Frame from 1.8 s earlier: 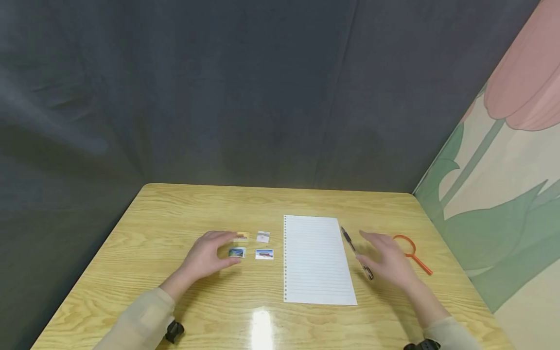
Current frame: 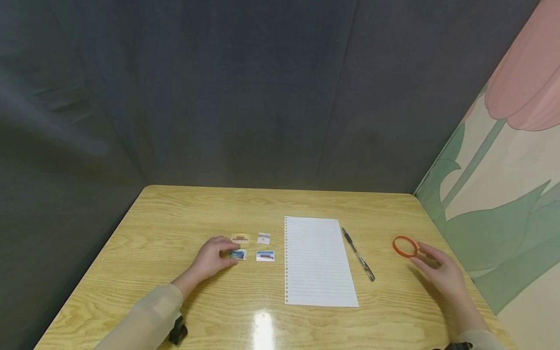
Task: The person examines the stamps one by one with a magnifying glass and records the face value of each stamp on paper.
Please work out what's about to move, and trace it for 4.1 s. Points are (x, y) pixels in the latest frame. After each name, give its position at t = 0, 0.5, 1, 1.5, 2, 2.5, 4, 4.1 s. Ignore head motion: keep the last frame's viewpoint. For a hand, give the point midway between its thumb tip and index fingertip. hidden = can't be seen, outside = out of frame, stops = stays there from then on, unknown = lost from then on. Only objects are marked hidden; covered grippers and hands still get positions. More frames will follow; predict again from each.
orange magnifying glass: (410, 252) (410, 252) (411, 252) (411, 252) (411, 252) (410, 254) (347, 239) (339, 240)
right hand: (422, 251) (427, 256) (425, 259) (425, 260) (425, 261) (425, 262) (363, 244) (355, 245)

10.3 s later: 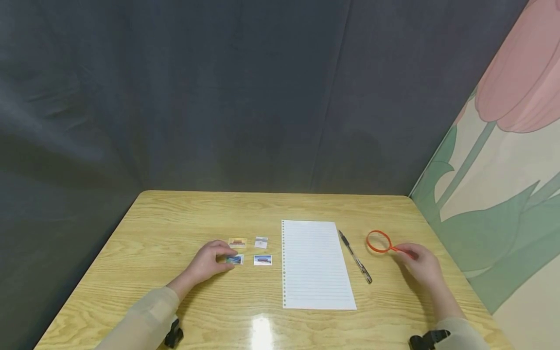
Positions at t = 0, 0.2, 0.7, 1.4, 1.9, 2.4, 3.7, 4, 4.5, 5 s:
left hand: (242, 261) (242, 261) (242, 261) (242, 261) (241, 261) (242, 260) (242, 261) (242, 260) (254, 256) (281, 270)
right hand: (401, 251) (403, 251) (406, 253) (407, 254) (406, 255) (396, 243) (355, 241) stops

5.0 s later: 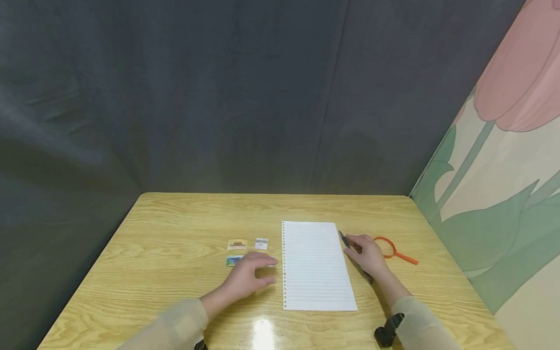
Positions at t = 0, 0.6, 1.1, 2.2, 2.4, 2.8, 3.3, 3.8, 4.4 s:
black pen: (355, 257) (354, 254) (354, 250) (340, 254) (340, 251) (338, 240) (325, 235) (316, 237) (316, 237)
left hand: (282, 271) (300, 279) (304, 279) (301, 281) stops
right hand: (353, 244) (353, 244) (354, 243) (339, 233) (336, 234) (325, 230) (309, 235) (304, 243) (304, 242)

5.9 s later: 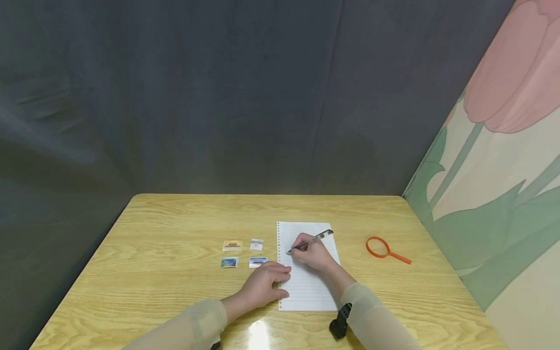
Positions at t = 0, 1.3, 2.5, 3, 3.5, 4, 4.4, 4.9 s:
black pen: (310, 241) (315, 240) (317, 241) (314, 245) (321, 241) (319, 241) (321, 244) (323, 239)
right hand: (300, 251) (304, 246) (306, 247) (305, 252) (311, 246) (309, 247) (311, 251) (312, 245)

